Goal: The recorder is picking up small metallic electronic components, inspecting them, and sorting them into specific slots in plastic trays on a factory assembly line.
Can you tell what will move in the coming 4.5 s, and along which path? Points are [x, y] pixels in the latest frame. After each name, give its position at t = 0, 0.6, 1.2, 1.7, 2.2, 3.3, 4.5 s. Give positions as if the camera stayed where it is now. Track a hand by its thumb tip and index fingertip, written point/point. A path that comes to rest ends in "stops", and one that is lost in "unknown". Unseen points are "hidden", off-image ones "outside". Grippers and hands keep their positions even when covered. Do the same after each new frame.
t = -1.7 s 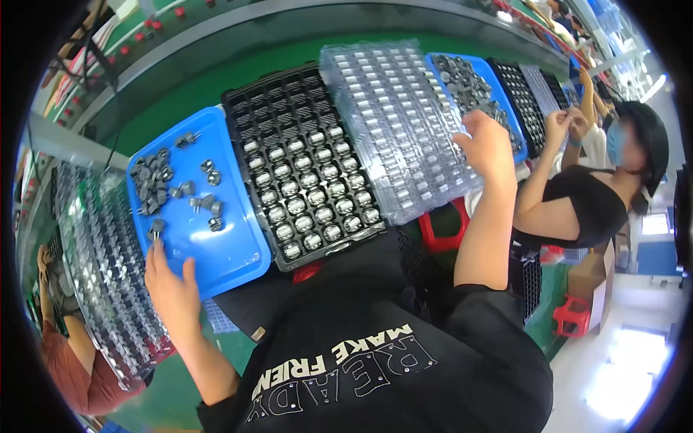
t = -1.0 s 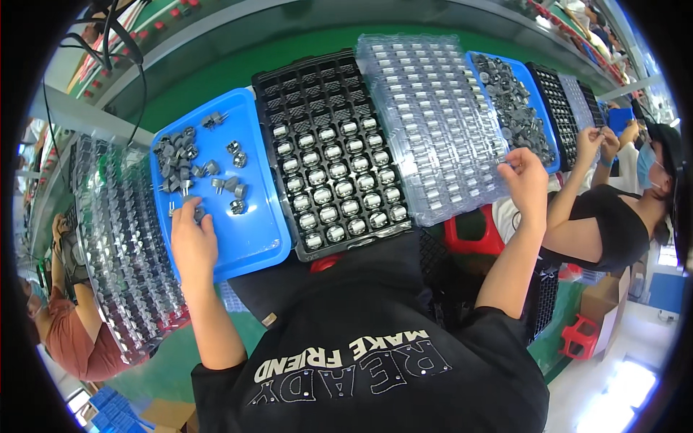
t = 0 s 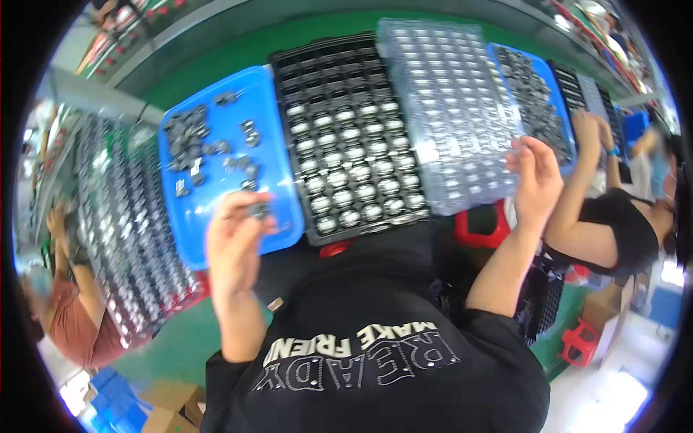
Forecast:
gray two-pin plug: [259, 210] [316, 218] [312, 224] [381, 145] hidden hidden hidden
gray two-pin plug: [249, 185] [249, 185] [249, 185] [249, 185] [243, 193] [234, 184] [296, 215]
small silver cylinder: [516, 146] [351, 219] [324, 217] hidden hidden hidden hidden
left hand: [255, 220]/[253, 195] [294, 213]/[328, 192] [293, 196]/[329, 211] [261, 194]/[246, 176] [245, 197]/[240, 182] [230, 196]/[231, 168] [305, 233]/[279, 174]
right hand: [520, 149]/[519, 141] [347, 233]/[348, 209] [324, 233]/[322, 210] [398, 151]/[400, 147] [387, 86]/[384, 85] [528, 152]/[525, 141] [304, 234]/[302, 204]

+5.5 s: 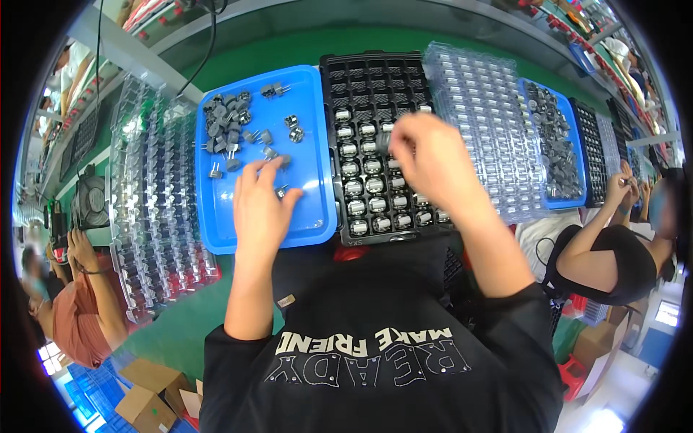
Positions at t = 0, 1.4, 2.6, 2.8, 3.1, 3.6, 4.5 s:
gray two-pin plug: [283, 192] [311, 193] [343, 198] [359, 180] hidden hidden hidden
gray two-pin plug: [284, 160] [284, 160] [284, 160] [279, 165] [271, 173] [265, 188] [278, 181]
left hand: [298, 194]/[283, 159] [300, 199]/[316, 175] [350, 216]/[331, 176] [309, 189]/[296, 152] [274, 183]/[269, 169] [259, 181]/[258, 173] [277, 186]/[283, 160]
right hand: [399, 144]/[400, 142] [536, 123]/[534, 117] [353, 208]/[359, 201] [377, 176]/[379, 173] [391, 111]/[388, 104] [535, 166]/[544, 157] [544, 176]/[542, 167]

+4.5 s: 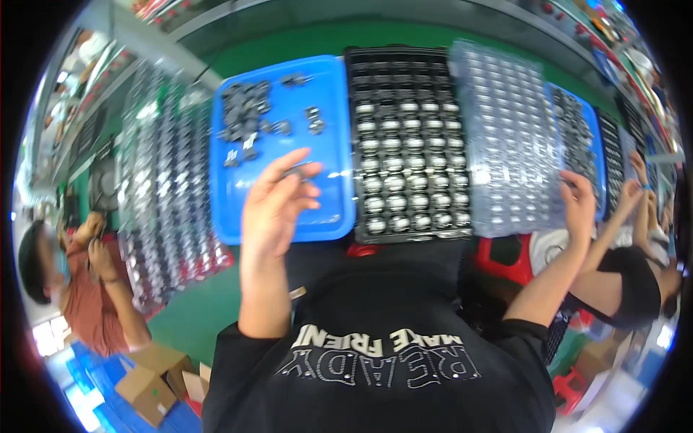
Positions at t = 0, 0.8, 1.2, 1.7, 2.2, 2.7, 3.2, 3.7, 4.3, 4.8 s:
gray two-pin plug: [296, 173] [348, 217] [341, 217] [337, 217] [343, 206] [384, 106] hidden hidden hidden hidden
gray two-pin plug: [313, 114] [313, 114] [313, 114] [313, 114] [313, 114] [313, 112] [284, 151] [301, 165] [350, 188] [345, 201]
small silver cylinder: hidden [373, 224] [371, 224] [365, 212] [369, 206] hidden hidden hidden hidden hidden
small silver cylinder: hidden hidden hidden hidden hidden hidden hidden hidden [390, 187] [355, 196]
left hand: [294, 178]/[301, 151] [349, 217]/[371, 186] [347, 217]/[364, 197] [354, 216]/[364, 197] [365, 218]/[362, 192] [321, 138]/[316, 118] [293, 156]/[299, 141] [303, 172]/[302, 151] [342, 197]/[349, 164] [338, 209]/[344, 176]
right hand: [564, 185]/[564, 175] [376, 231]/[373, 220] [363, 249]/[377, 211] [357, 249]/[371, 215] [365, 224]/[380, 210] [395, 105]/[400, 101] [539, 116]/[550, 115] [557, 132]/[555, 126] [405, 192]/[406, 170] [352, 218]/[357, 190]

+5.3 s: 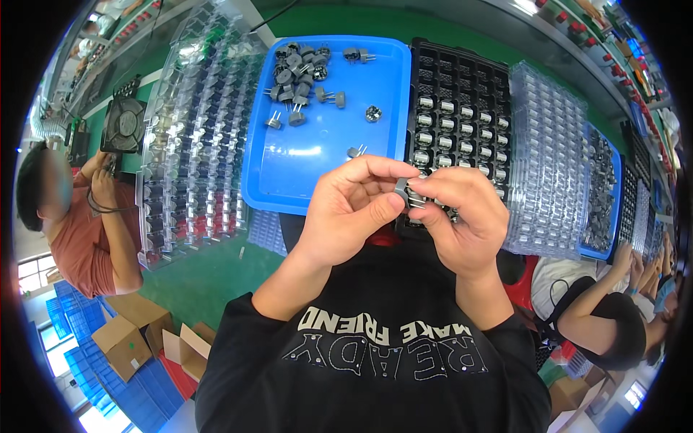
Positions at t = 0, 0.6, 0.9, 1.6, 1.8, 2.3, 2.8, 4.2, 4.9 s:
gray two-pin plug: [405, 192] [504, 112] [501, 110] [495, 104] stops
gray two-pin plug: [355, 153] [356, 154] [345, 152] [332, 141] [350, 144] [402, 152] [412, 173] hidden hidden
gray two-pin plug: [297, 117] [297, 117] [297, 117] [297, 117] [297, 117] [297, 117] [297, 117] [304, 121] [293, 144]
small silver cylinder: hidden hidden hidden hidden hidden [542, 151] [424, 169] hidden hidden
left hand: [398, 199]/[407, 169] [361, 168]/[357, 140] [351, 158]/[355, 141] [328, 142]/[334, 127] [339, 144]/[350, 124] [395, 161]/[404, 134] [405, 179]/[417, 147] [301, 131]/[302, 116] [288, 143]/[290, 128]
right hand: [408, 209]/[421, 184] [503, 110]/[505, 107] [509, 105]/[509, 102] [580, 154]/[587, 162] [585, 161]/[585, 157] [546, 159]/[550, 144] [417, 190]/[432, 160] [489, 105]/[491, 97] [577, 150]/[579, 148]

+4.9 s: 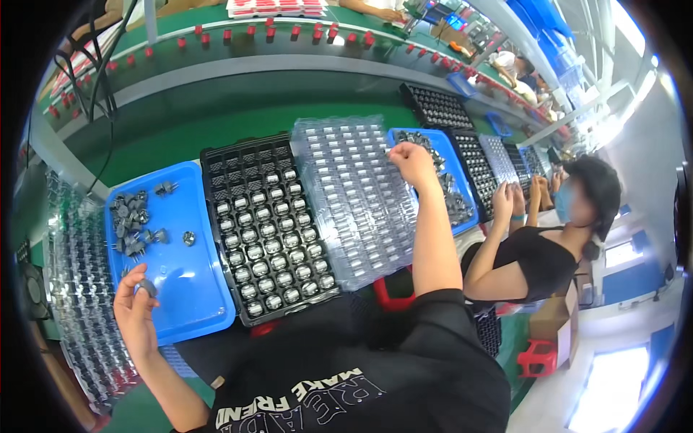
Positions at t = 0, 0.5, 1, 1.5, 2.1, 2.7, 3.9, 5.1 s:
gray two-pin plug: [145, 288] [166, 288] [174, 308] [184, 320] [195, 309] [270, 174] hidden hidden
gray two-pin plug: [128, 272] [128, 272] [128, 272] [128, 272] [128, 272] [140, 267] [163, 285] [209, 431]
small silver cylinder: hidden hidden [220, 299] [202, 309] [205, 300] hidden hidden hidden
left hand: [143, 287]/[140, 273] [158, 290]/[164, 266] [180, 311]/[178, 285] [192, 325]/[176, 287] [203, 315]/[186, 291] [150, 280]/[138, 264] [175, 288]/[167, 271] [202, 430]/[188, 414]
right hand: [392, 159]/[393, 156] [365, 167]/[362, 157] [225, 311]/[218, 287] [208, 335]/[206, 303] [212, 316]/[219, 301] [281, 166]/[283, 163] [397, 140]/[397, 138] [238, 427]/[225, 414]

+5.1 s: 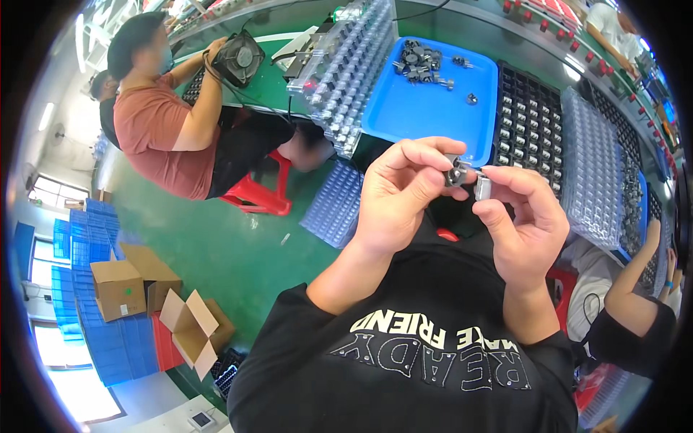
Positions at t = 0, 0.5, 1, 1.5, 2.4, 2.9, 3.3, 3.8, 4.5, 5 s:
gray two-pin plug: [455, 173] [460, 185] [460, 173] [480, 117] hidden hidden hidden hidden hidden hidden
small silver cylinder: [483, 187] [469, 180] [462, 173] hidden hidden hidden hidden hidden hidden hidden
clear plastic slotted tray: [591, 168] [591, 168] [591, 168] [591, 168] [591, 168] [583, 179] [603, 162] [512, 141] [314, 250] [348, 202]
left hand: [439, 173]/[443, 149] [453, 196]/[447, 160] [452, 195]/[441, 162] [443, 173]/[444, 143] [457, 114]/[460, 100] [453, 122]/[452, 100] [466, 126]/[463, 90] [315, 215]/[324, 135] [306, 294]/[303, 293] [337, 232]/[329, 236]
right hand: [473, 202]/[488, 171] [459, 206]/[479, 177] [457, 190]/[474, 178] [492, 135]/[495, 131] [610, 173]/[618, 171] [617, 249]/[622, 259] [648, 249]/[650, 238] [622, 158]/[594, 109] [386, 224]/[379, 215] [381, 213]/[374, 213]

